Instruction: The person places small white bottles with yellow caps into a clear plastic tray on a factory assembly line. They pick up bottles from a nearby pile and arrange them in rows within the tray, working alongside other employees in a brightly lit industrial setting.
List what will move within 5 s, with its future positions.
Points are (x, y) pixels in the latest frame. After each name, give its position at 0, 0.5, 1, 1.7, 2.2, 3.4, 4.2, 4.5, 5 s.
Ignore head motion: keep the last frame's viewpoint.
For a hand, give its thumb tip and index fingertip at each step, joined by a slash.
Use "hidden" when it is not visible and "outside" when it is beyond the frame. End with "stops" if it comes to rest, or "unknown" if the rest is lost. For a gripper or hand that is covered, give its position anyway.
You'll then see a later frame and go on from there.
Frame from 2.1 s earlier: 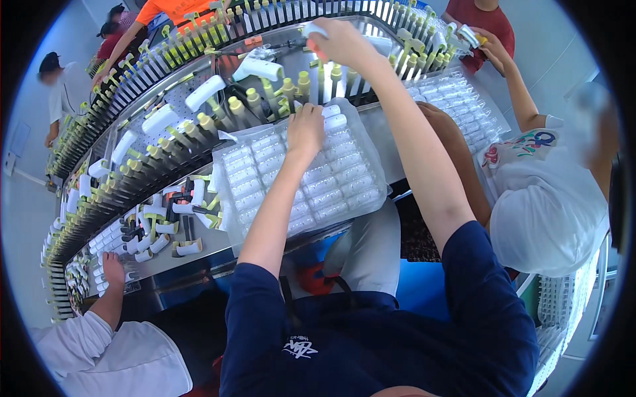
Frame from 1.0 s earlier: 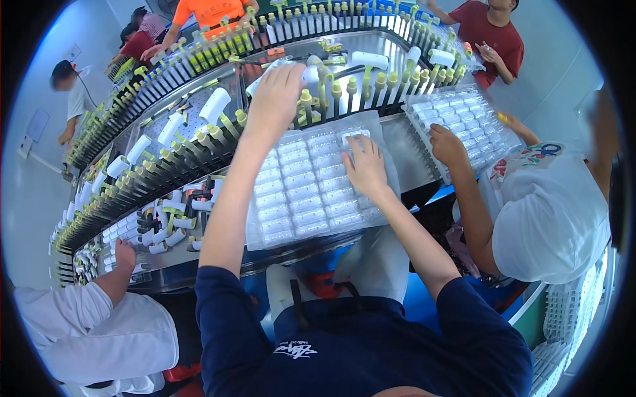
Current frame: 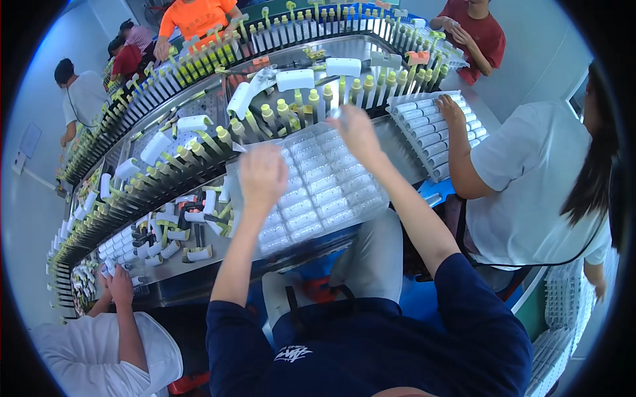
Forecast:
clear plastic tray: (310, 187) (310, 187) (313, 184) (306, 188) (392, 185) hidden hidden hidden hidden
white plastic shell: (335, 114) (349, 48) (274, 77) hidden hidden hidden hidden hidden hidden
white plastic shell: hidden hidden hidden hidden hidden hidden (314, 227) (302, 196) (310, 71)
white plastic shell: hidden hidden hidden hidden hidden hidden (335, 217) (340, 202) (370, 205)
left hand: (281, 162)/(278, 149) (300, 174)/(295, 164) (246, 210)/(240, 212) (229, 218)/(231, 217) (234, 265)/(242, 251) (300, 219)/(295, 205) (318, 236)/(316, 222) (307, 207)/(296, 190) (301, 77)/(312, 61)
right hand: (329, 122)/(342, 111) (333, 45)/(350, 53) (268, 80)/(272, 60) (376, 155)/(376, 158) (501, 207)/(498, 188) unknown

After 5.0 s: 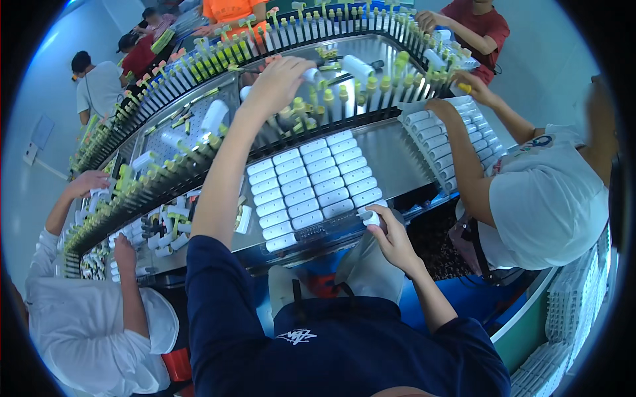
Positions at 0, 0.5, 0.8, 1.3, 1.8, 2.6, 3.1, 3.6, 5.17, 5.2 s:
white plastic shell: (309, 74) (263, 96) (182, 132) (182, 132) hidden hidden hidden hidden hidden hidden
white plastic shell: (369, 216) (380, 141) (331, 57) (260, 90) (211, 119) (211, 119) hidden hidden hidden hidden
white plastic shell: (281, 242) (281, 242) (281, 242) (282, 243) (280, 240) (221, 141) (182, 124) (149, 158) hidden hidden
white plastic shell: (377, 205) (377, 205) (377, 205) (377, 205) (377, 205) (365, 199) (360, 198) (325, 116) hidden hidden
white plastic shell: (307, 219) (307, 219) (307, 219) (307, 219) (307, 219) (307, 219) (307, 219) (307, 219) (295, 198) (295, 197)
white plastic shell: (367, 198) (367, 198) (367, 198) (367, 198) (367, 198) (367, 198) (367, 198) (367, 198) (352, 206) (349, 205)
left hand: (302, 81)/(312, 64) (278, 105)/(266, 92) (270, 191)/(258, 174) (289, 253)/(287, 241) (291, 246)/(287, 236) (221, 134)/(216, 138) (184, 127)/(174, 131) (224, 194)/(206, 185) (284, 202)/(283, 192) (289, 199)/(285, 191)
right hand: (369, 227)/(369, 209) (380, 133)/(378, 126) (336, 71)/(320, 58) (260, 110)/(250, 96) (286, 188)/(278, 171) (366, 222)/(356, 210) (363, 205)/(362, 187) (318, 110)/(321, 104) (335, 223)/(330, 212) (334, 223)/(328, 211)

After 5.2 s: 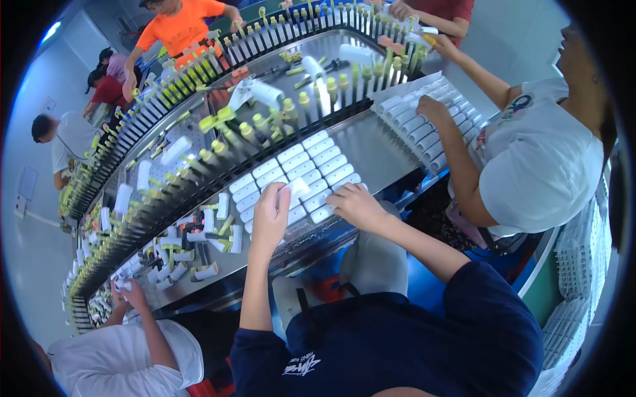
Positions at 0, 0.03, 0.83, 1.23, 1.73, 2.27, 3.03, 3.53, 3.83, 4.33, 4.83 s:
white plastic shell: (295, 190) (295, 188) (268, 176) (270, 175) (266, 175) (264, 179) (264, 175) (264, 178) (271, 171) (261, 178) (266, 176)
white plastic shell: (350, 192) (346, 192) (335, 123) (281, 73) (231, 109) hidden hidden hidden hidden hidden hidden
white plastic shell: (347, 182) (347, 182) (347, 182) (347, 182) (347, 182) (342, 188) (345, 199) (358, 161) (317, 66) (220, 113) (139, 167)
left hand: (285, 195)/(282, 187) (289, 191)/(284, 186) (271, 176)/(266, 171) (269, 174)/(269, 172) (264, 175)/(263, 174) (260, 182)/(260, 181) (264, 173)/(266, 174) (263, 176)/(264, 176) (270, 170)/(272, 171) (263, 176)/(264, 177) (267, 171)/(267, 171)
right hand: (336, 213)/(329, 203) (335, 214)/(327, 203) (339, 128)/(340, 114) (273, 83)/(277, 67) (333, 178)/(331, 166) (337, 210)/(335, 193) (339, 204)/(340, 190) (351, 160)/(360, 155) (313, 54)/(325, 62) (228, 119)/(238, 104) (197, 157)/(185, 134)

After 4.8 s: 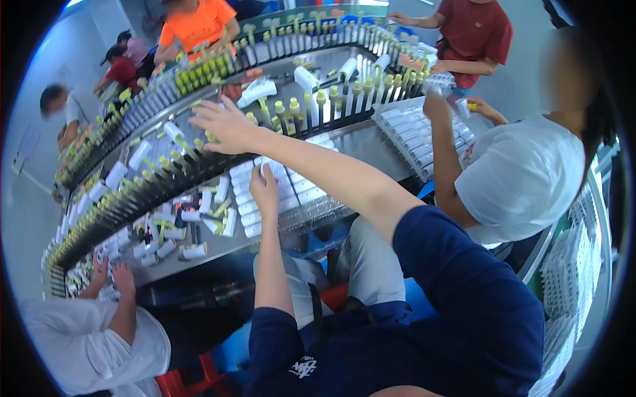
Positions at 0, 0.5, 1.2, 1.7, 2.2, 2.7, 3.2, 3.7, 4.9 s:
white plastic shell: (311, 195) (304, 198) (303, 184) (304, 188) (303, 189) (303, 188) (302, 188) (302, 189) (318, 68)
right hand: (203, 142)/(195, 120) (306, 204)/(299, 194) (302, 191)/(304, 178) (297, 195)/(301, 184) (296, 195)/(300, 184) (295, 195)/(300, 184) (296, 196)/(300, 184) (296, 195)/(300, 184) (312, 72)/(320, 59)

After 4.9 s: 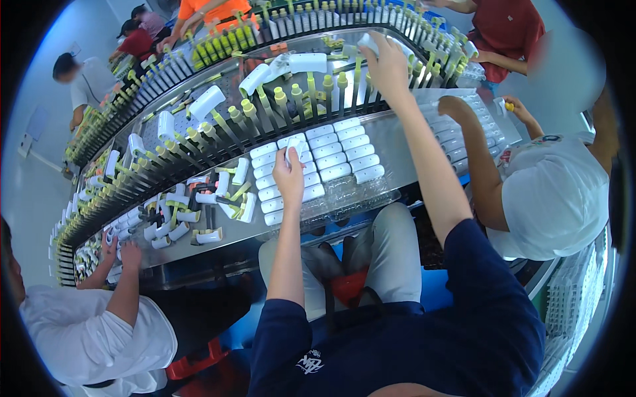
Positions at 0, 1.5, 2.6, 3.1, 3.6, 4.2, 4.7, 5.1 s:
white plastic shell: (294, 149) (291, 65) (228, 92) (228, 92) hidden hidden hidden hidden
white plastic shell: (370, 174) (368, 175) (366, 164) (337, 37) (258, 85) hidden hidden hidden
white plastic shell: (311, 192) (311, 192) (311, 192) (311, 192) (319, 192) (316, 158) (297, 159) (297, 159)
left hand: (293, 148)/(293, 149) (285, 68)/(292, 51) (295, 192)/(289, 185) (294, 192)/(288, 182) (320, 195)/(318, 187) (318, 162)/(309, 150) (297, 155)/(298, 154) (297, 155)/(300, 157)
right hand: (359, 47)/(369, 34) (368, 178)/(373, 163) (365, 163)/(374, 159) (319, 41)/(336, 31) (256, 101)/(247, 79) (335, 181)/(331, 167) stops

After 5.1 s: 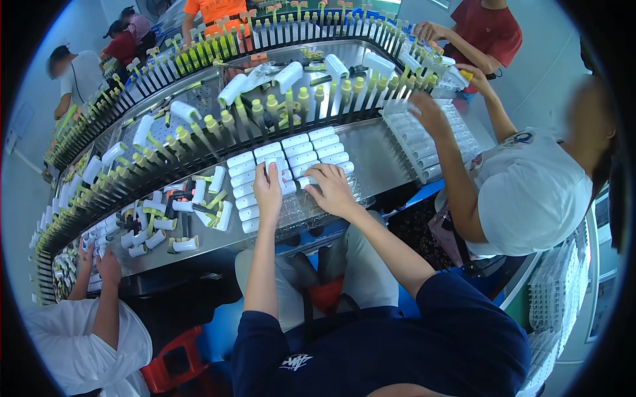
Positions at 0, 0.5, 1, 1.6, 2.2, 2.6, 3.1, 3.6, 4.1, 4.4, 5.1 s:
white plastic shell: (272, 168) (271, 167) (273, 167) (274, 167) (274, 168) (273, 168) (273, 168) (273, 168) (221, 79) (213, 86) (145, 123)
white plastic shell: (309, 181) (322, 168) (318, 169) (319, 169) (319, 170) (318, 170) (317, 171) (319, 173) (317, 173) (318, 172) (234, 71)
left hand: (272, 163)/(275, 166) (271, 164)/(272, 164) (272, 165)/(274, 167) (273, 165)/(275, 165) (273, 164)/(276, 166) (273, 164)/(276, 166) (273, 164)/(275, 166) (274, 165)/(274, 164) (226, 75)/(215, 83) (215, 83)/(203, 89) (160, 127)/(142, 126)
right hand: (309, 187)/(308, 175) (322, 170)/(325, 163) (319, 171)/(322, 166) (319, 172)/(321, 167) (319, 172)/(322, 167) (319, 172)/(322, 166) (319, 173)/(321, 166) (315, 178)/(320, 166) (312, 177)/(319, 166) (314, 178)/(321, 166) (228, 73)/(240, 73)

